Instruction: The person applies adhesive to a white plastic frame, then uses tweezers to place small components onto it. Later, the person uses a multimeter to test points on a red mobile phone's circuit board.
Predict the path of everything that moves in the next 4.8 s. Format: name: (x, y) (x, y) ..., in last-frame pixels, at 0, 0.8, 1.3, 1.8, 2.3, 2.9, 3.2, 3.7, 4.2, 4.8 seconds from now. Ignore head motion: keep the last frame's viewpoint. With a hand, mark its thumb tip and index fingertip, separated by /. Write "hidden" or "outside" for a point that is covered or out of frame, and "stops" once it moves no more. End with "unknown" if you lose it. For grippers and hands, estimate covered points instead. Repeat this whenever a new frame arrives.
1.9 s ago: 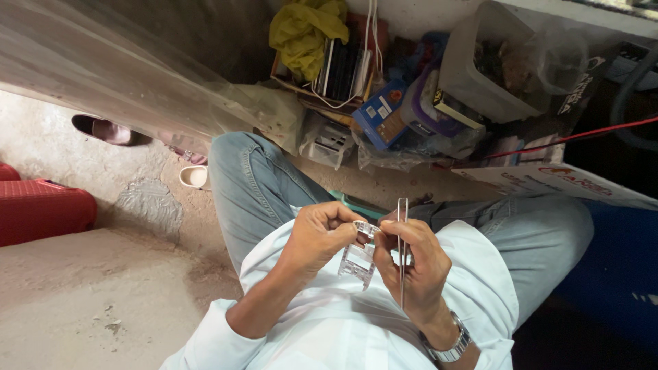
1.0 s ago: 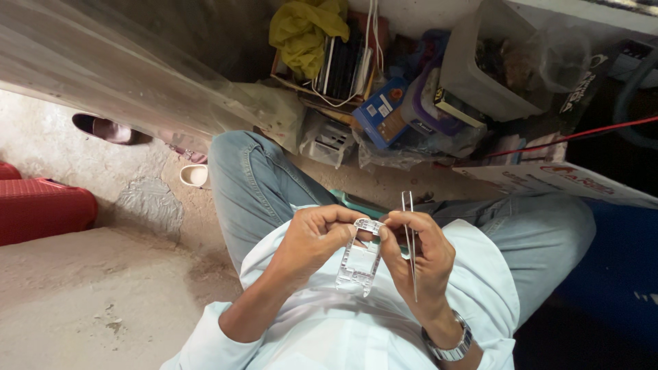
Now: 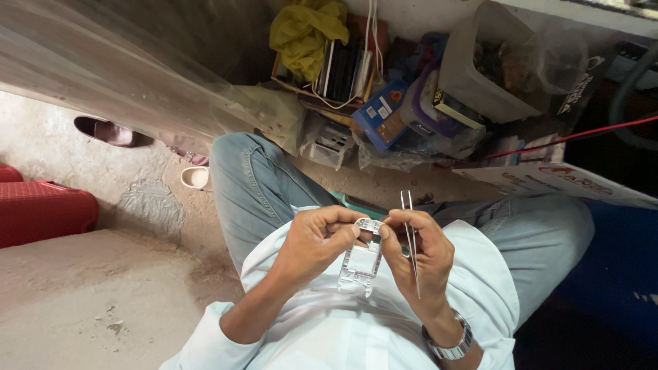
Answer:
metal tweezers: (412, 244) (413, 250) (416, 247) (406, 248) (442, 243) (420, 263) (414, 263) (411, 262) stops
left hand: (355, 229)/(366, 222) (346, 233)/(360, 221) (342, 219)/(350, 223) (358, 227)/(364, 223) (351, 227)/(360, 214) (355, 237)/(364, 223) stops
right hand: (382, 228)/(392, 215) (384, 234)/(394, 220) (386, 232)/(395, 218) (380, 231)/(390, 218) (417, 228)/(411, 202) (380, 251)/(388, 237) (377, 252)/(386, 235) (371, 250)/(384, 238) stops

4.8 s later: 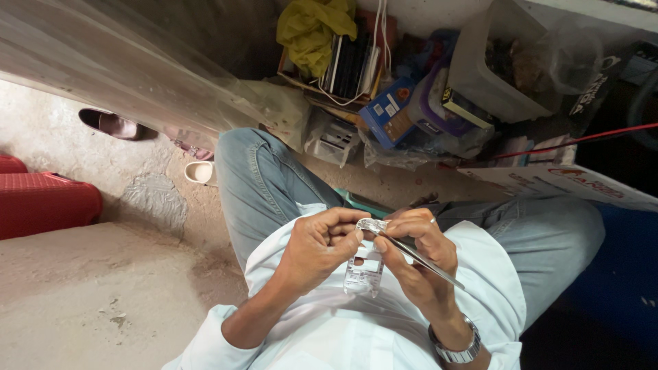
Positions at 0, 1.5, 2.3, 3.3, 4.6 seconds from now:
metal tweezers: (415, 257) (413, 256) (429, 239) (408, 249) (417, 237)
left hand: (360, 235)/(368, 219) (354, 224)/(362, 222) (355, 221)/(364, 212) (357, 222)/(362, 220) (344, 224)/(366, 222)
right hand: (377, 245)/(388, 233) (377, 243)/(386, 234) (401, 225)/(397, 210) (375, 235)/(383, 224) (385, 229)/(386, 219)

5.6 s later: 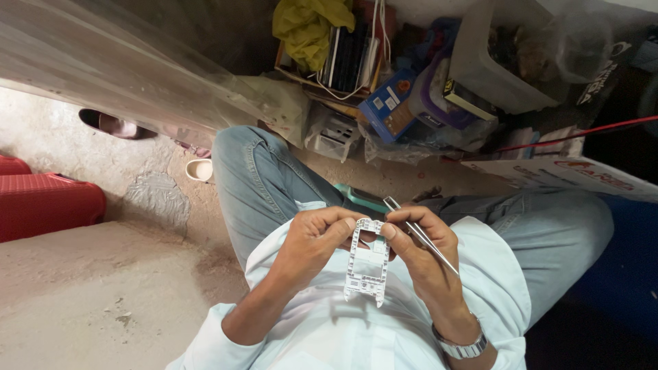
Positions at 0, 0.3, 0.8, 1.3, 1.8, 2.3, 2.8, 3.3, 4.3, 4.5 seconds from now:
white plastic phone frame: (368, 261) (366, 261) (367, 260) (366, 260) (365, 264) (364, 264) (363, 259) (365, 257) (352, 261) (349, 266)
metal tweezers: (423, 235) (419, 235) (420, 234) (420, 237) (419, 240) (416, 239) (410, 231) (404, 227) (397, 240) (390, 246)
left hand: (351, 222)/(368, 224) (350, 222)/(367, 224) (349, 222)/(367, 223) (352, 223)/(368, 223) (350, 226)/(367, 226) (348, 226)/(364, 227) (344, 220)/(359, 223) (343, 220)/(356, 223) (344, 206)/(354, 206) (360, 207)/(368, 213)
right hand: (389, 229)/(389, 218) (387, 229)/(386, 218) (388, 228)/(388, 218) (387, 230)/(389, 219) (386, 233)/(388, 221) (384, 231)/(384, 222) (383, 225)/(380, 216) (381, 222)/(376, 215) (365, 237)/(368, 224) (358, 243)/(362, 233)

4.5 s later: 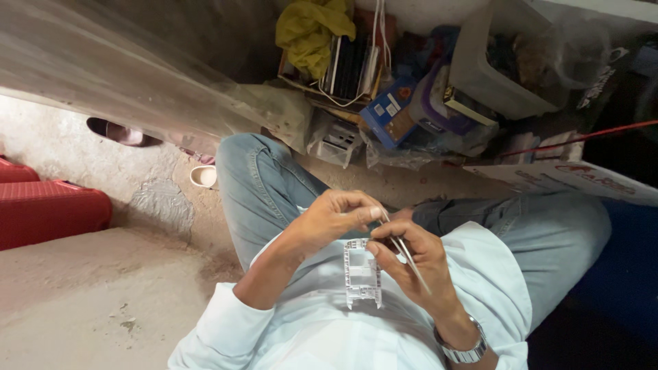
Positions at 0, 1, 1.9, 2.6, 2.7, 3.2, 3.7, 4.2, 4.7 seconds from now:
white plastic phone frame: (362, 272) (365, 274) (370, 272) (370, 256) stops
metal tweezers: (405, 251) (407, 247) (414, 242) (431, 229) (434, 228) (462, 229) (419, 233) (442, 243) (417, 250)
left hand: (374, 210)/(382, 216) (342, 187)/(347, 199) (341, 203)/(344, 204) (356, 247)/(366, 223) stops
right hand: (372, 248)/(376, 238) (375, 248)/(379, 241) (380, 241)/(382, 236) (408, 219)/(405, 203) (414, 215)/(409, 199) (435, 208)/(436, 193) (394, 228)/(392, 208) (414, 227)/(407, 210) (381, 242)/(385, 232)

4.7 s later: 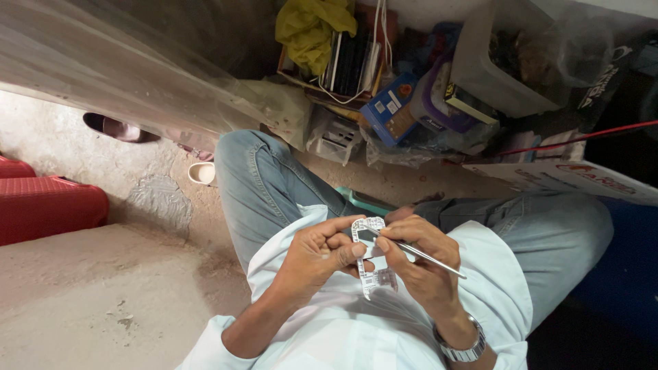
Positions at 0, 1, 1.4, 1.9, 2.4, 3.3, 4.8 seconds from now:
metal tweezers: (416, 252) (413, 249) (414, 249) (419, 249) (423, 232) stops
left hand: (360, 247)/(367, 220) (361, 247)/(368, 221) (361, 246)/(367, 219) (362, 246)/(368, 218) (363, 248)/(373, 222) (355, 236)/(370, 225) (354, 235)/(370, 223)
right hand: (381, 243)/(385, 233) (377, 237)/(383, 228) (378, 237)/(383, 228) (384, 235)/(388, 226) (390, 229)/(392, 214) stops

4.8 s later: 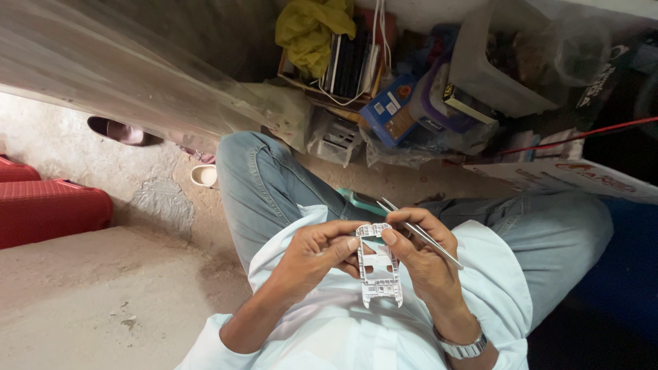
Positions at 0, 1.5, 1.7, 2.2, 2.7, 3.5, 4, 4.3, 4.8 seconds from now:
white plastic phone frame: (378, 264) (395, 264) (395, 265) (390, 264) (383, 265) stops
metal tweezers: (422, 233) (437, 233) (437, 234) (437, 248) (428, 257) (430, 257) (422, 264) stops
left hand: (354, 240)/(370, 228) (366, 243)/(379, 228) (366, 243)/(379, 229) (362, 236)/(377, 234) (363, 235)/(371, 238) (364, 239)/(373, 237) (368, 236)/(371, 236) stops
right hand: (390, 235)/(392, 218) (406, 230)/(405, 217) (406, 231)/(405, 217) (400, 238)/(409, 227) (390, 242)/(402, 230) stops

